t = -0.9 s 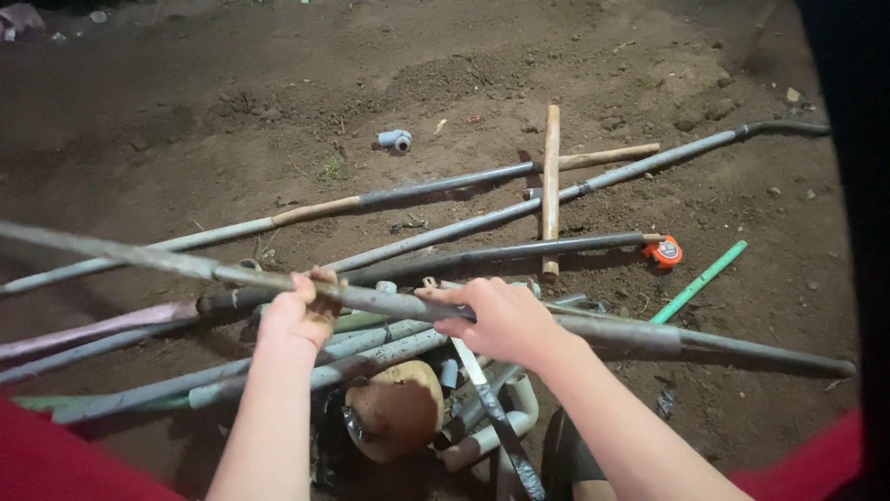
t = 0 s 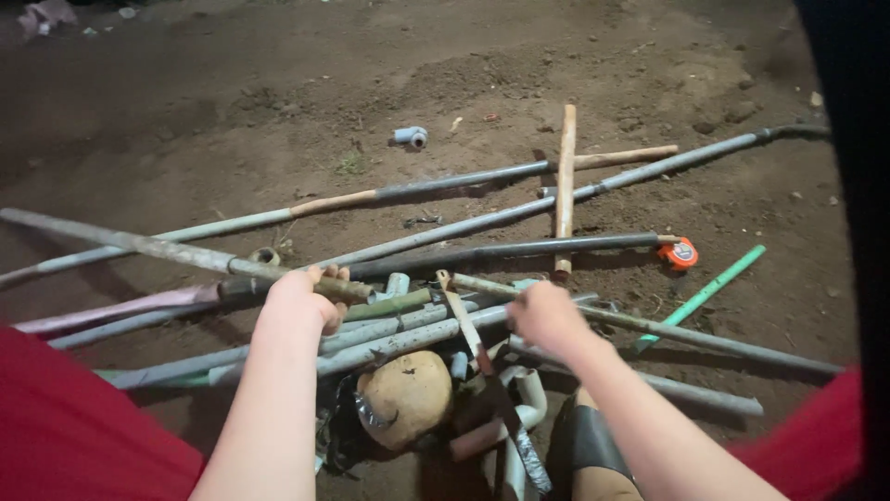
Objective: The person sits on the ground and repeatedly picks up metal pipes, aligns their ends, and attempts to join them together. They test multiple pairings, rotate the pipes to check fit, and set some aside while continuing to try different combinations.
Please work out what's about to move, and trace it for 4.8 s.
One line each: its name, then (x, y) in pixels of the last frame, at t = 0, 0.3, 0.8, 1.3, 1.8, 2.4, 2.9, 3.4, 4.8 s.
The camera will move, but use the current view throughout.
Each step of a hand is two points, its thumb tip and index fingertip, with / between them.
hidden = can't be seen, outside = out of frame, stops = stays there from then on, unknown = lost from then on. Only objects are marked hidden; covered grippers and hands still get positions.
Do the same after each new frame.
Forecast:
long weathered gray-green pipe: (188, 255) (194, 263) (188, 260) (176, 253) (159, 230) (180, 245) (188, 245) (187, 260) (203, 245)
short light gray pipe: (424, 335) (424, 335) (424, 335) (424, 335) (446, 302) (383, 221) (494, 232) (486, 309) (453, 250)
left hand: (307, 270)/(320, 267) (307, 279)/(318, 287) (293, 274)/(307, 286) (262, 248)/(290, 269) (250, 226)/(265, 229) (303, 252)/(308, 258) (308, 255)/(314, 259) (320, 274)/(315, 283) (345, 257)/(343, 251)
right hand: (510, 314)/(511, 324) (431, 345)/(432, 346) (371, 359)/(372, 331) (369, 356)/(371, 329) (379, 316)/(380, 287) (405, 170)/(402, 152) (589, 227)/(585, 228) (519, 303)/(537, 297) (454, 266)/(457, 242)

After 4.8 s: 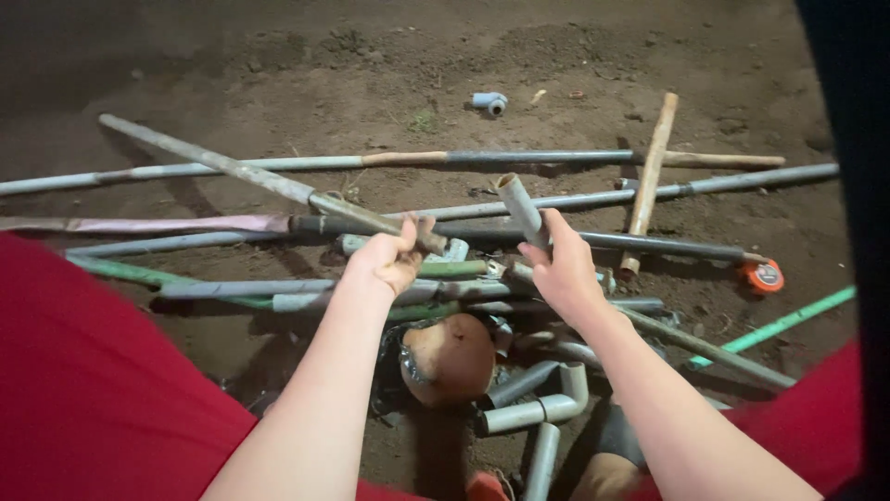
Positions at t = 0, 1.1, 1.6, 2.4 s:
short light gray pipe: (535, 230) (625, 321) (622, 331) (621, 339)
left hand: (407, 220)/(405, 213) (438, 228)/(429, 220) (437, 229)/(428, 222) (438, 219)/(438, 217)
right hand: (524, 246)/(530, 222) (538, 296)/(531, 257) (531, 299)/(527, 258) (526, 301)/(520, 258)

